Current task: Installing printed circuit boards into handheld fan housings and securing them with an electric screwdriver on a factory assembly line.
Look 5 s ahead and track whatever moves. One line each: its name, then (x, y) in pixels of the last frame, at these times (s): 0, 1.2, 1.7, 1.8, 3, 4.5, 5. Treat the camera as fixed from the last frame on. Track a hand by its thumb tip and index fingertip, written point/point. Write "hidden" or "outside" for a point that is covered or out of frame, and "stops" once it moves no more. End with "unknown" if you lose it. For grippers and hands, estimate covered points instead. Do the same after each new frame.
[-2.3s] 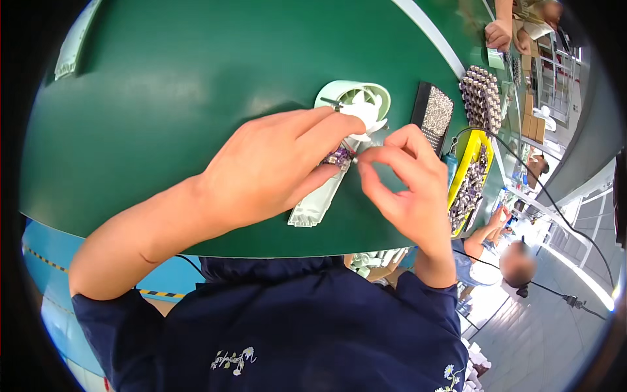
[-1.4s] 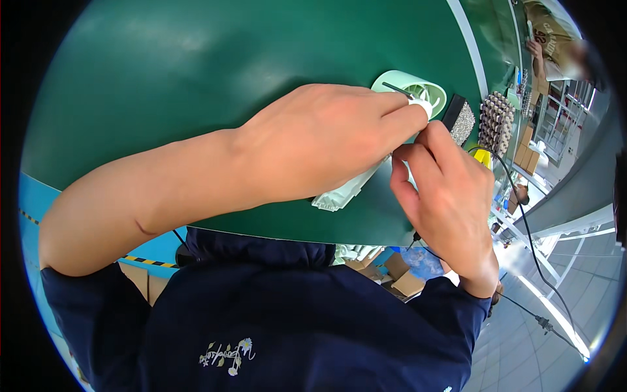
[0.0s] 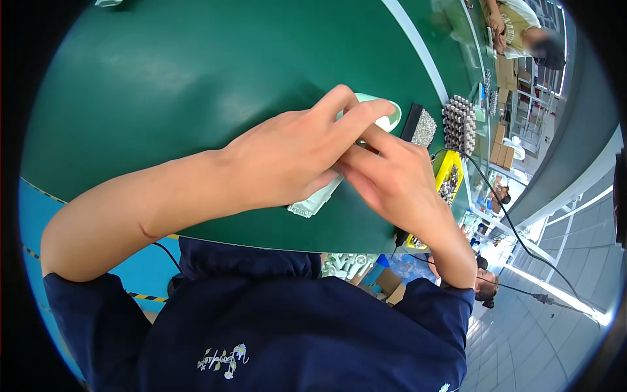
mint green fan housing: (338, 174) (346, 169) (354, 170) (355, 170) (353, 150) (472, 41) (472, 41)
mint green fan housing: hidden hidden hidden hidden hidden outside (330, 104)
left hand: (332, 161)/(380, 110) (335, 166)/(349, 148) (337, 172)/(356, 136) (340, 172)/(357, 135) (342, 164)/(359, 120) outside (338, 97)/(339, 93)
right hand: (348, 168)/(335, 150) (361, 163)/(366, 153) (372, 164)/(374, 154) (375, 164)/(376, 154) (366, 145)/(366, 162) (469, 180)/(463, 173) (430, 183)/(437, 179)

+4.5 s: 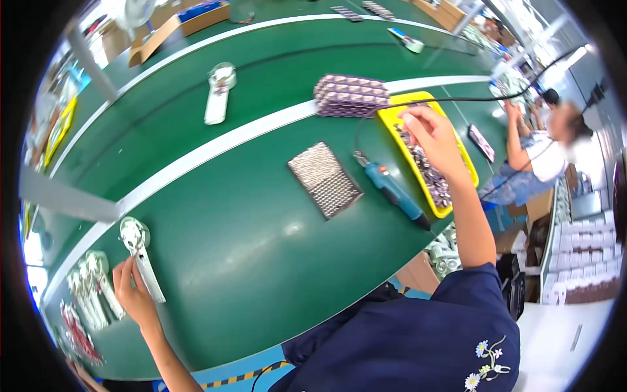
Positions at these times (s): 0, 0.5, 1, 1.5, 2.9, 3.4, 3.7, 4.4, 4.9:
mint green fan housing: (142, 257) (255, 239) (277, 249) (283, 251) (282, 251) (280, 250) (281, 251) (284, 249) (276, 252)
small purple circuit board: hidden hidden (374, 190) (307, 248) (294, 246) (285, 252) (285, 253) (284, 253) (278, 254)
left hand: (132, 264)/(130, 257) (243, 244)/(242, 240) (256, 252)/(258, 245) (267, 256)/(267, 245) (262, 251)/(264, 245) (262, 251)/(264, 244) (263, 251)/(264, 244) (278, 260)/(274, 252) (272, 263)/(268, 259)
right hand: (406, 116)/(399, 116) (409, 144)/(412, 132) (378, 191)/(369, 179) (309, 256)/(301, 241) (295, 265)/(286, 240) (289, 262)/(281, 243) (290, 262)/(281, 244) (292, 260)/(281, 240) (399, 195)/(411, 178)

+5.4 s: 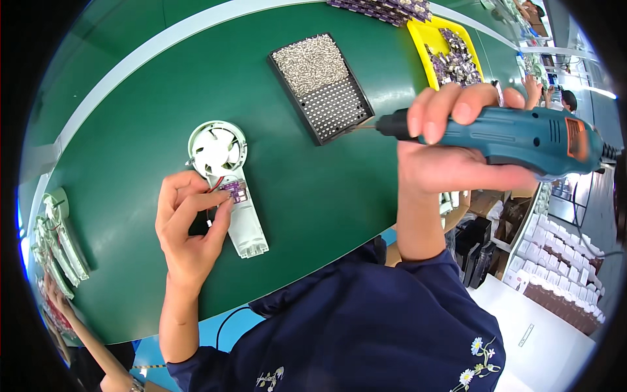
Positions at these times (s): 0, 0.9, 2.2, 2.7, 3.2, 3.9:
mint green fan housing: (229, 186) (239, 184) stops
teal electric screwdriver: (500, 137) (466, 141) (363, 257) (343, 258) (304, 283) (430, 116)
small purple circuit board: (233, 191) (241, 188) (245, 185) stops
left hand: (224, 203)/(219, 199) (234, 199)/(229, 194) (246, 200)/(240, 192) (249, 200)/(241, 186) (246, 199)/(240, 187) (250, 198)/(247, 187)
right hand: (524, 205)/(511, 78) (555, 190)/(503, 69) (474, 318)/(340, 122) (452, 344)/(278, 221) (396, 362)/(221, 266) (427, 110)/(416, 104)

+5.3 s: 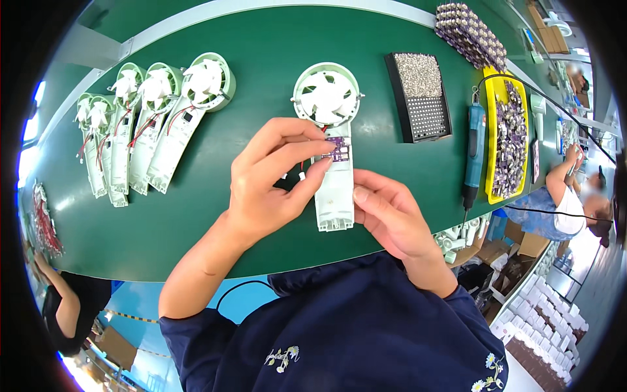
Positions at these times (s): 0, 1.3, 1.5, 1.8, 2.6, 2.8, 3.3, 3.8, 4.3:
mint green fan housing: (331, 145) (343, 29) (302, 2) outside (346, 151) (343, 154) (348, 152) (353, 153) (359, 151)
small purple circuit board: (336, 150) hidden hidden hidden hidden hidden (347, 150) (355, 153) (361, 152)
left hand: (320, 160)/(328, 145) (328, 38)/(335, 23) (307, 10)/outside outside (329, 156)/(332, 118) (330, 160)/(334, 127) (337, 165)/(345, 144) (344, 161)/(345, 148) (351, 159)/(352, 148)
right hand: (356, 187)/(330, 171) (347, 40)/(350, 27) (317, 12)/(326, 8) outside (357, 144)/(345, 130) (352, 159)/(336, 148) (359, 169)/(354, 163) (384, 151)/(380, 143) (384, 153)/(381, 146)

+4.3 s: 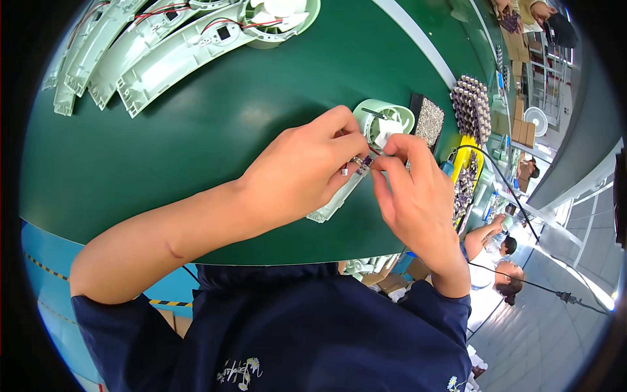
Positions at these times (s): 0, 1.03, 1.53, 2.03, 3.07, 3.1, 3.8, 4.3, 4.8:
mint green fan housing: (361, 162) (355, 166) (359, 160) (357, 160) (359, 167) (360, 169) (386, 100) outside outside
small purple circuit board: (362, 164) (362, 158) (362, 156) (362, 154) hidden hidden (383, 102) outside hidden
left hand: (349, 166)/(359, 157) (336, 169)/(370, 122) (349, 161)/(372, 123) (355, 167)/(365, 127) (353, 167)/(373, 110) (353, 167)/(373, 109) (356, 146)/(351, 81) (327, 172)/(332, 159) (338, 157)/(348, 148)
right hand: (378, 172)/(384, 166) (355, 175)/(342, 165) (374, 168)/(380, 163) (374, 170)/(382, 161) (379, 171)/(377, 155) (380, 171)/(378, 156) (378, 137)/(376, 113) outside (478, 6)/outside

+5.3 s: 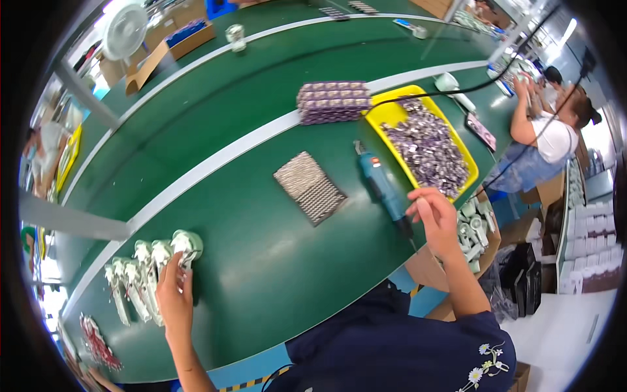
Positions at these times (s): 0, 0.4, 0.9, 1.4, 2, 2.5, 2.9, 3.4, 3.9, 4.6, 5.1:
mint green fan housing: (184, 265) (224, 260) (270, 260) (275, 256) (274, 255) (275, 255) (274, 255) (274, 256) (274, 256) (273, 254) (280, 253)
small purple circuit board: hidden hidden (370, 184) (300, 247) (315, 230) (325, 202) (304, 235) (284, 257) stops
left hand: (189, 274)/(179, 255) (213, 256)/(210, 251) (262, 266)/(263, 263) (266, 258)/(268, 255) (267, 256)/(269, 254) (271, 257)/(269, 252) (266, 256)/(266, 252) (267, 255)/(265, 251) (267, 255)/(265, 251) (267, 255)/(265, 251) (277, 266)/(273, 257)
right hand: (417, 201)/(411, 202) (393, 126)/(390, 116) (377, 178)/(368, 168) (305, 258)/(294, 238) (320, 221)/(307, 225) (339, 197)/(318, 187) (312, 244)/(299, 218) (294, 262)/(277, 249) (297, 262)/(279, 248) (294, 257)/(282, 246) (298, 261)/(285, 250)

